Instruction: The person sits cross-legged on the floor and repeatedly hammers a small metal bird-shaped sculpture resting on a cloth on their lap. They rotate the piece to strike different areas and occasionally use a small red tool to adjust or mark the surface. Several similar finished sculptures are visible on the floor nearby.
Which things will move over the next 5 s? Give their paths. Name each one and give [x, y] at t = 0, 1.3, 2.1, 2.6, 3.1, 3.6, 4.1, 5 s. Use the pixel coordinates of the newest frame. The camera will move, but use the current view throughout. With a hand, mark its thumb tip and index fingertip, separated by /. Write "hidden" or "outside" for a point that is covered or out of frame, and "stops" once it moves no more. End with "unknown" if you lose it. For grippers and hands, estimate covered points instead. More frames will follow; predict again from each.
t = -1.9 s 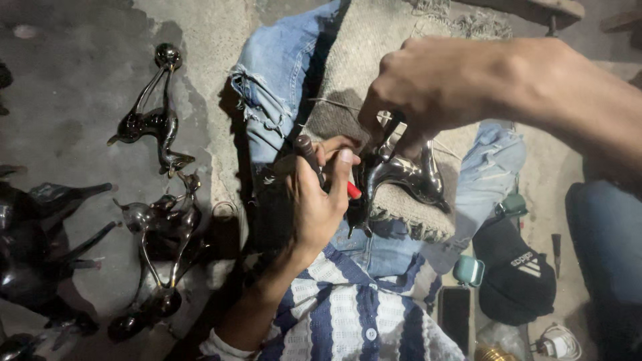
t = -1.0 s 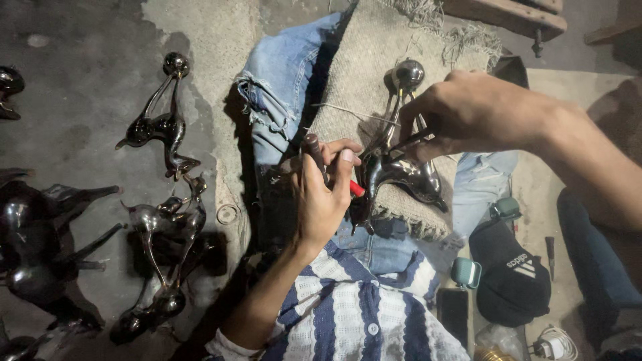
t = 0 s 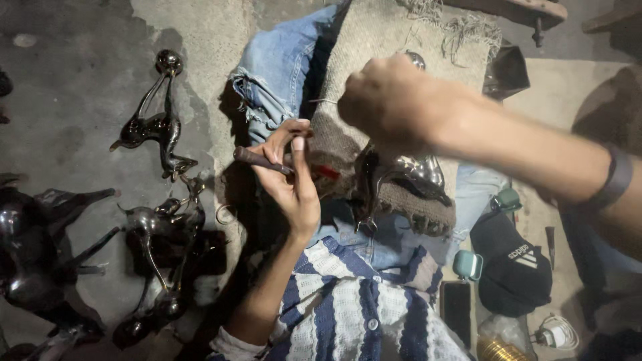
dark metal animal sculpture: [399, 170] [386, 163] [406, 170] [405, 170] [409, 167] [436, 175] [432, 170] [413, 167]
small steel chisel: [267, 163] [356, 127] [353, 140] [352, 141] [341, 138] hidden hidden [374, 154]
metal divider compass: hidden hidden [409, 137] [400, 128] [480, 151] [495, 187] [475, 167] [436, 157]
left hand: [299, 140]/[287, 140] [375, 140]/[364, 127] [376, 145]/[361, 134] [366, 145]/[352, 145] [370, 146]/[367, 127] [454, 195]/[442, 171] [459, 171]/[433, 158] [409, 158]/[394, 128]
right hand: [374, 142]/[387, 118] [414, 198]/[412, 164] [424, 159]/[410, 124] [421, 156]/[400, 118] [481, 165]/[477, 128] [500, 198]/[492, 175] [485, 183]/[471, 148] [458, 151]/[455, 142]

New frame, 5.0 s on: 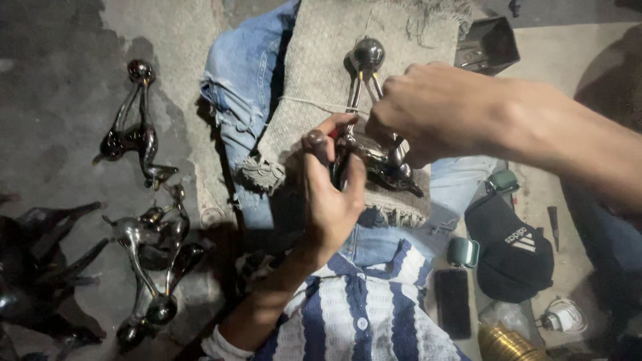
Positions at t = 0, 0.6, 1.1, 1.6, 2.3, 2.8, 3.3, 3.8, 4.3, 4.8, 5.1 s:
small steel chisel: [322, 152] [327, 158] [332, 163] [323, 144] [268, 140] [247, 138] [251, 137] [266, 135] [300, 137] stops
metal divider compass: [395, 148] [395, 151] [395, 136] [408, 135] hidden hidden hidden hidden [432, 166] [429, 147] [418, 141]
left hand: [359, 154]/[339, 124] [405, 167]/[363, 132] [358, 152]/[333, 126] [339, 156]/[324, 122] [306, 143]/[288, 105] [293, 144]/[266, 135] [297, 143]/[275, 133] [311, 144]/[288, 129] [330, 149]/[313, 104] [322, 150]/[303, 101] [323, 149]/[313, 106]
right hand: [418, 141]/[413, 131] [425, 146]/[424, 132] [411, 154]/[387, 137] [410, 160]/[394, 135] [362, 139]/[367, 125] [378, 218]/[382, 195] [392, 223]/[385, 196] [412, 173]/[439, 186] [434, 178]/[452, 157] [441, 164]/[429, 152] [428, 145]/[404, 131]

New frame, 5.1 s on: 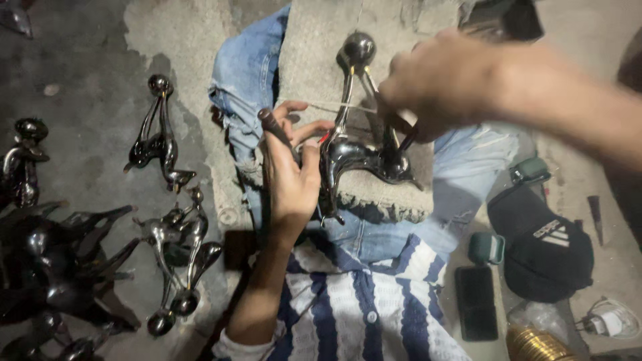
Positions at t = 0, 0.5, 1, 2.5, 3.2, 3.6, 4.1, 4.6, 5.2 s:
small steel chisel: [281, 135] [271, 143] [270, 145] [287, 174] [449, 127] [451, 107] [444, 109] stops
metal divider compass: [405, 132] [349, 142] [396, 130] [496, 202] hidden hidden hidden hidden hidden
left hand: [309, 146]/[294, 105] [306, 147]/[285, 112] [304, 147]/[281, 117] [284, 175]/[307, 158] [417, 176]/[418, 113] [354, 151]/[345, 119] [343, 146]/[341, 118] [342, 145]/[340, 119] [344, 145]/[342, 123]
right hand: [415, 136]/[391, 123] [400, 147]/[407, 136] [406, 158]/[385, 131] [506, 187]/[511, 184] [434, 134]/[434, 120] [436, 117]/[457, 85] [415, 127]/[424, 92] [415, 126]/[425, 113] [417, 130]/[432, 123]

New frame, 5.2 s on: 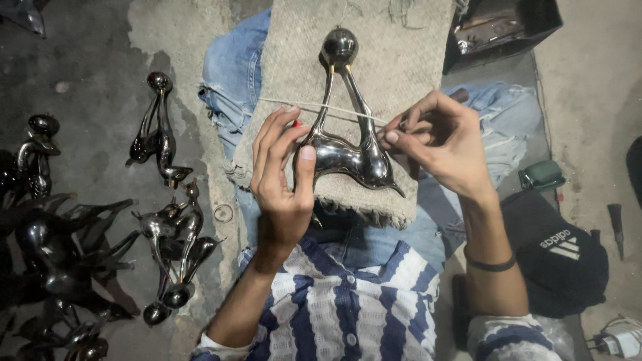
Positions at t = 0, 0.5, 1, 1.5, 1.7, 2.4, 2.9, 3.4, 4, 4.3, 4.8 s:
small steel chisel: [423, 117] [423, 122] [421, 129] [387, 159] [345, 155] [335, 152] [332, 153] [343, 157] [266, 147] [242, 126] [272, 104]
left hand: [308, 150]/[305, 128] [307, 150]/[303, 129] [303, 149]/[300, 131] [258, 173]/[257, 157] [250, 186]/[249, 172] [245, 181]/[246, 167] [247, 179]/[250, 165] [235, 178]/[237, 161] [262, 165]/[276, 144] [263, 149]/[258, 128] [296, 127]/[288, 100]
right hand: [393, 134]/[409, 127] [394, 139]/[413, 131] [401, 148]/[416, 140] [350, 158]/[359, 151] [312, 146]/[323, 138] [305, 146]/[308, 140] [300, 149]/[303, 143] [318, 141]/[323, 128] [530, 145]/[568, 134] [500, 162]/[509, 165] [425, 171]/[432, 167]

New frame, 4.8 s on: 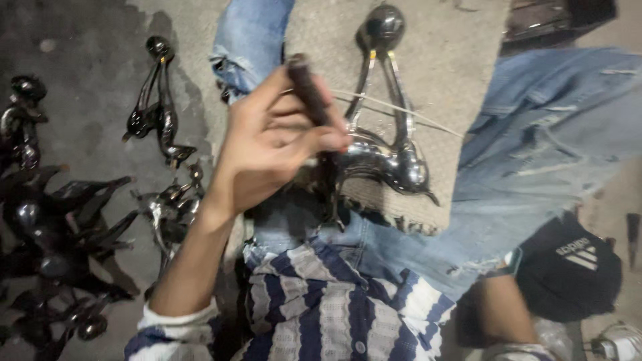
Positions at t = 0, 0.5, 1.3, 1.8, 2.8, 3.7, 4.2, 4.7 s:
small steel chisel: [314, 100] [333, 91] [278, 115] [311, 111] [417, 140] [331, 115] [317, 129] [359, 111]
wooden mallet stick: hidden hidden hidden [513, 168] [570, 168] [404, 42] outside [453, 56]
left hand: [341, 131]/[333, 96] [346, 134]/[345, 93] [304, 156]/[300, 116] [328, 148]/[331, 111] [386, 139]/[433, 121] [327, 134]/[330, 113] [332, 143]/[320, 135] [343, 122]/[369, 90]
right hand: [449, 170]/[457, 166] [493, 184]/[500, 176] unknown

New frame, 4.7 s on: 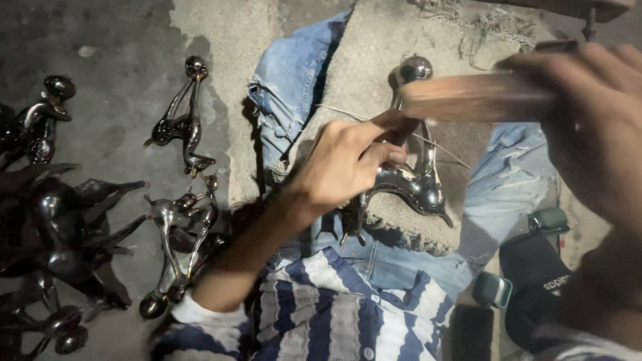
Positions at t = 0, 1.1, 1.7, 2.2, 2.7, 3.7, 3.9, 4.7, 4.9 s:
small steel chisel: [399, 135] [444, 180] [440, 179] [435, 156] [427, 140] [381, 123] [373, 123] [359, 133] [355, 136]
wooden mallet stick: [487, 98] [568, 245] [578, 223] [525, 175] [572, 92] [451, 44] [434, 56] [393, 76] [384, 82]
left hand: [384, 143]/[410, 119] [417, 178]/[456, 182] [413, 173]/[448, 178] [406, 158]/[439, 153] [397, 147]/[426, 130] [368, 141]/[381, 125] [366, 143]/[374, 130] [368, 144]/[368, 145] [365, 149]/[366, 149]
right hand: [544, 105]/[525, 71] [531, 220]/[580, 221] [505, 213]/[556, 194] [516, 202]/[548, 167] [516, 163]/[545, 107] [505, 92]/[498, 43] [506, 75]/[491, 26] [488, 51]/[442, 17] [492, 50]/[434, 22]

